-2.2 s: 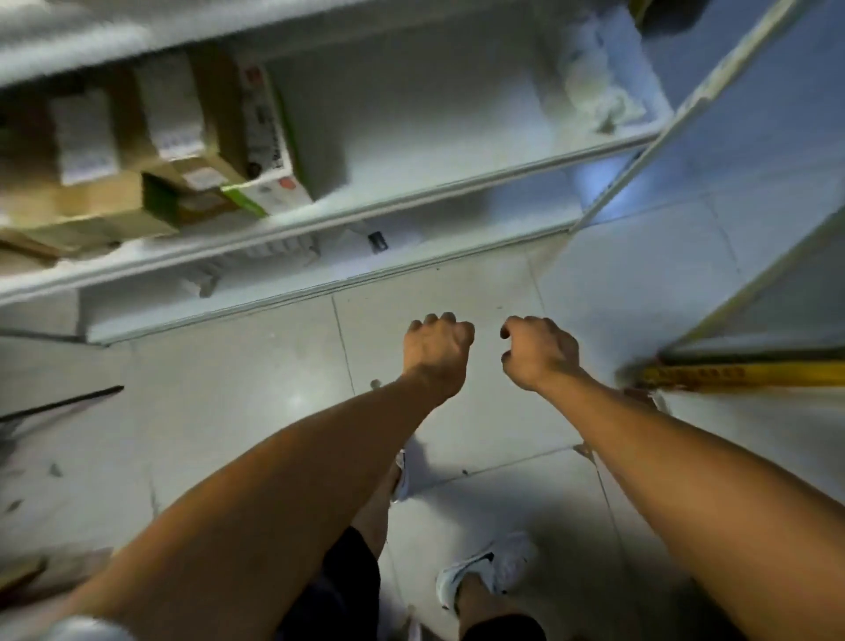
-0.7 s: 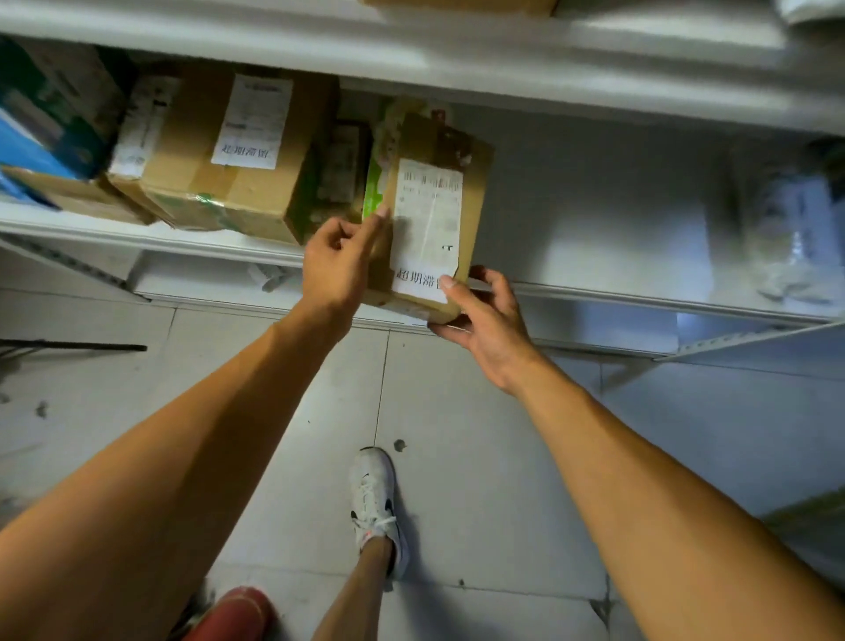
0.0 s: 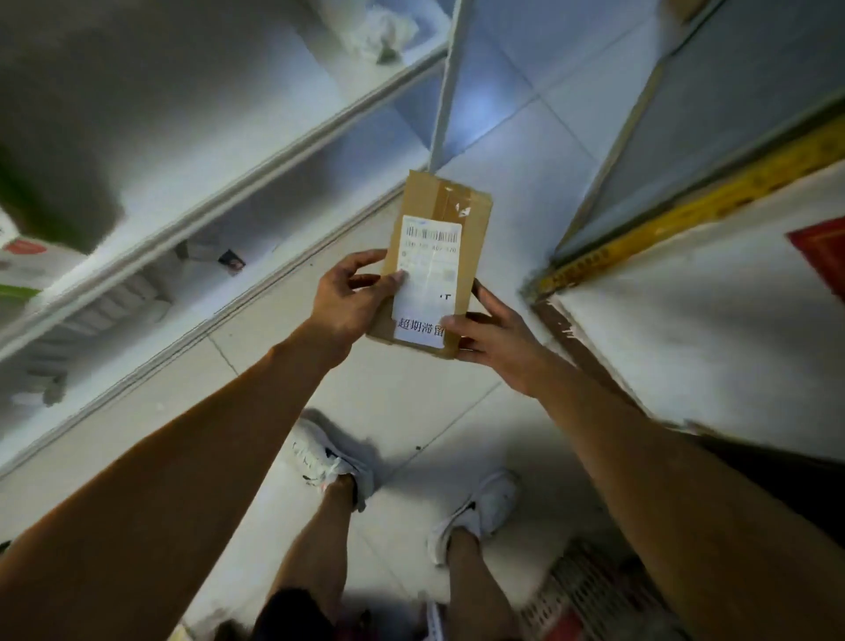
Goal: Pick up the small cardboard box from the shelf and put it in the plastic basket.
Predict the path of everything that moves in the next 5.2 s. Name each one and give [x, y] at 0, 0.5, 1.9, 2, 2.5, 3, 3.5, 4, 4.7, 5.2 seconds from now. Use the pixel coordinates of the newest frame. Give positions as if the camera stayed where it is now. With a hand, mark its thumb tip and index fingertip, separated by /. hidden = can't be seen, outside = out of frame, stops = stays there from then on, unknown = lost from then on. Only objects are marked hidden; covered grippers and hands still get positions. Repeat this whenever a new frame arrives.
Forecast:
narrow brown cardboard box with white label: [430, 264] [641, 420] outside outside outside outside outside outside outside outside
left hand: [407, 271]/[391, 254] [620, 415]/[605, 382] outside outside outside outside outside [642, 640]/outside outside outside
right hand: [443, 326]/[459, 279] [608, 472]/[629, 437] outside outside unknown

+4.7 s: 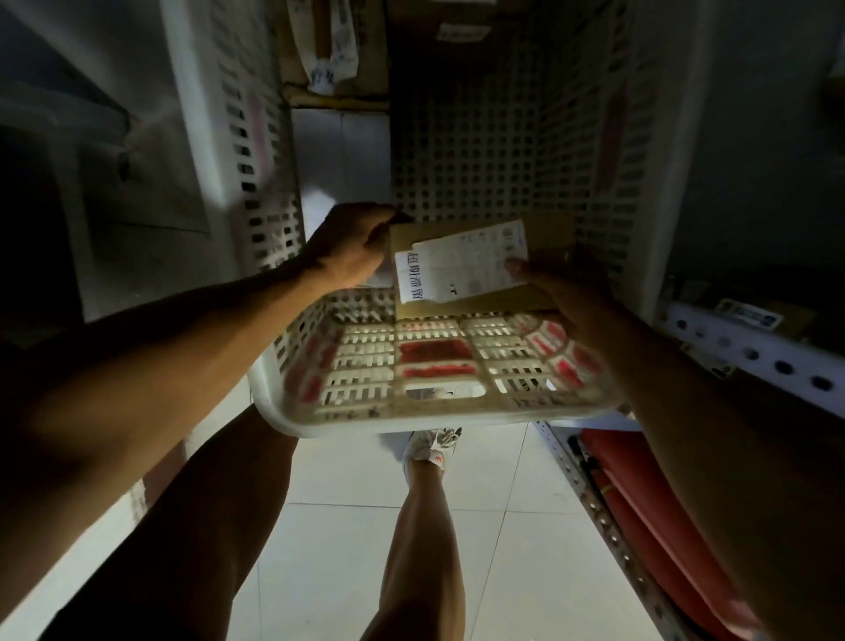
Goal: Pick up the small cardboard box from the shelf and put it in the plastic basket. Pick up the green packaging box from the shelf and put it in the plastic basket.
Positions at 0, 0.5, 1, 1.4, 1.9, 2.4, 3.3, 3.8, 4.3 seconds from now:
narrow brown cardboard box with white label: [478, 264] [475, 150] [437, 148] [436, 154] [436, 148] [442, 142] stops
left hand: [390, 225]/[404, 226] [428, 203]/[411, 200] [424, 208]/[431, 201] [420, 219]/[425, 209] [430, 231]/[427, 205] [336, 318]/[346, 285] outside outside outside
right hand: [506, 270]/[527, 242] [468, 166]/[479, 154] [452, 181]/[463, 149] [443, 200]/[462, 158] [447, 197]/[462, 156] [419, 291]/[406, 247] outside outside outside

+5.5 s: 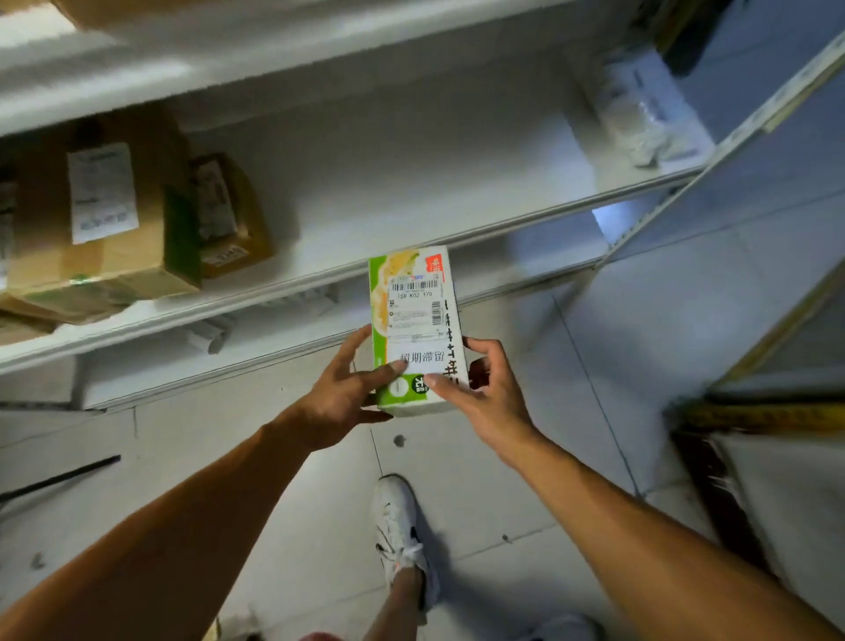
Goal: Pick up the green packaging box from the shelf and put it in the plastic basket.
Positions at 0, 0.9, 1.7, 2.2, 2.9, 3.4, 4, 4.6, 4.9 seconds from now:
green and white biscuit box: [416, 328] outside outside outside outside outside outside outside outside
left hand: [404, 372]/[384, 334] outside outside outside outside outside outside outside outside
right hand: [429, 378]/[458, 344] outside outside outside outside outside outside outside outside

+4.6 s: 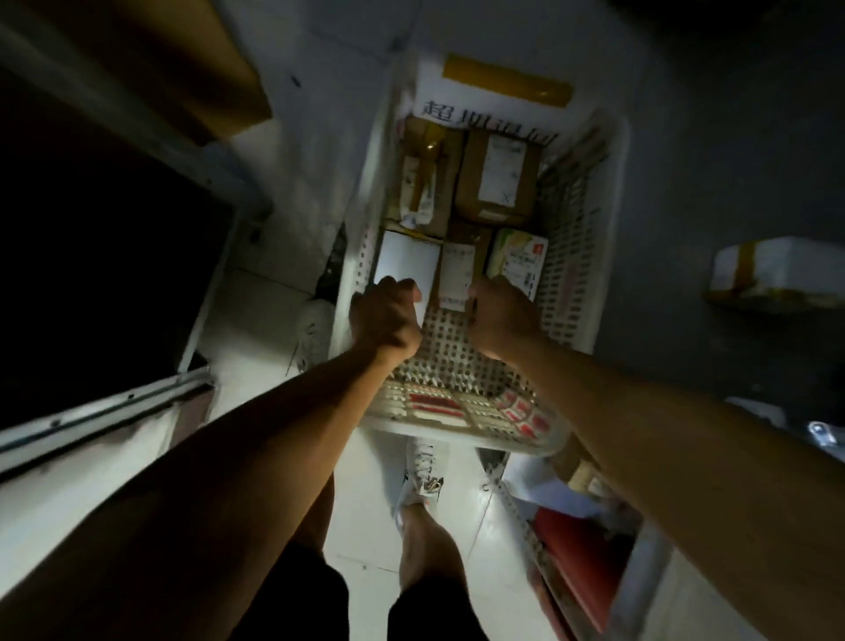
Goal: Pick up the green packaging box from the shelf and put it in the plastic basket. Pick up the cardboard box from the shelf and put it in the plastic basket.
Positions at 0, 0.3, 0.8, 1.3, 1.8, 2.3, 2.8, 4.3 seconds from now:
left hand: [402, 314]/[419, 289] [338, 399]/[328, 374] [166, 627]/[159, 590] outside outside outside outside outside
right hand: [476, 320]/[473, 295] [426, 370]/[404, 344] [236, 554]/[213, 536] outside outside outside outside outside

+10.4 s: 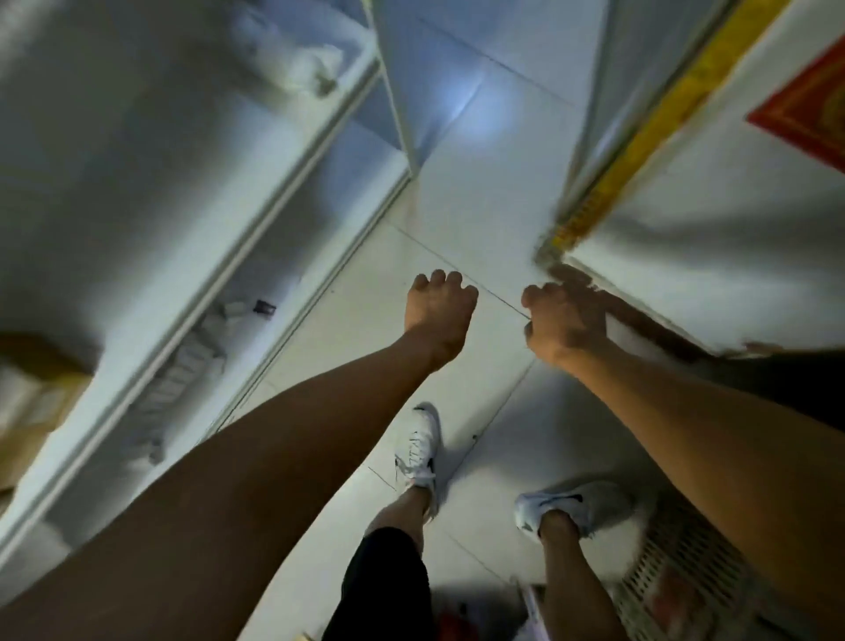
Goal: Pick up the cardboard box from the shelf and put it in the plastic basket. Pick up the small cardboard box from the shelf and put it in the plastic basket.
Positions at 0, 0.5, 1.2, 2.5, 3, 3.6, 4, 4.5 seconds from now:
small cardboard box with yellow tape: [37, 390] [37, 390] [44, 369] [134, 329] [81, 284] stops
small cardboard box with check-marked label: hidden outside outside outside outside outside [14, 432] [136, 397]
left hand: [443, 312]/[462, 293] [168, 381]/[165, 350] [19, 420]/[3, 423] [111, 407]/[50, 403] [28, 447]/outside [20, 420]/outside [86, 437]/[33, 468] [91, 422]/[102, 406]
right hand: [531, 319]/[529, 301] [237, 323]/[226, 313] [50, 416]/[40, 370] [67, 409]/[115, 333] [95, 381]/[99, 318] [92, 421]/[79, 408] [43, 433]/[76, 383] [154, 402]/[168, 353]

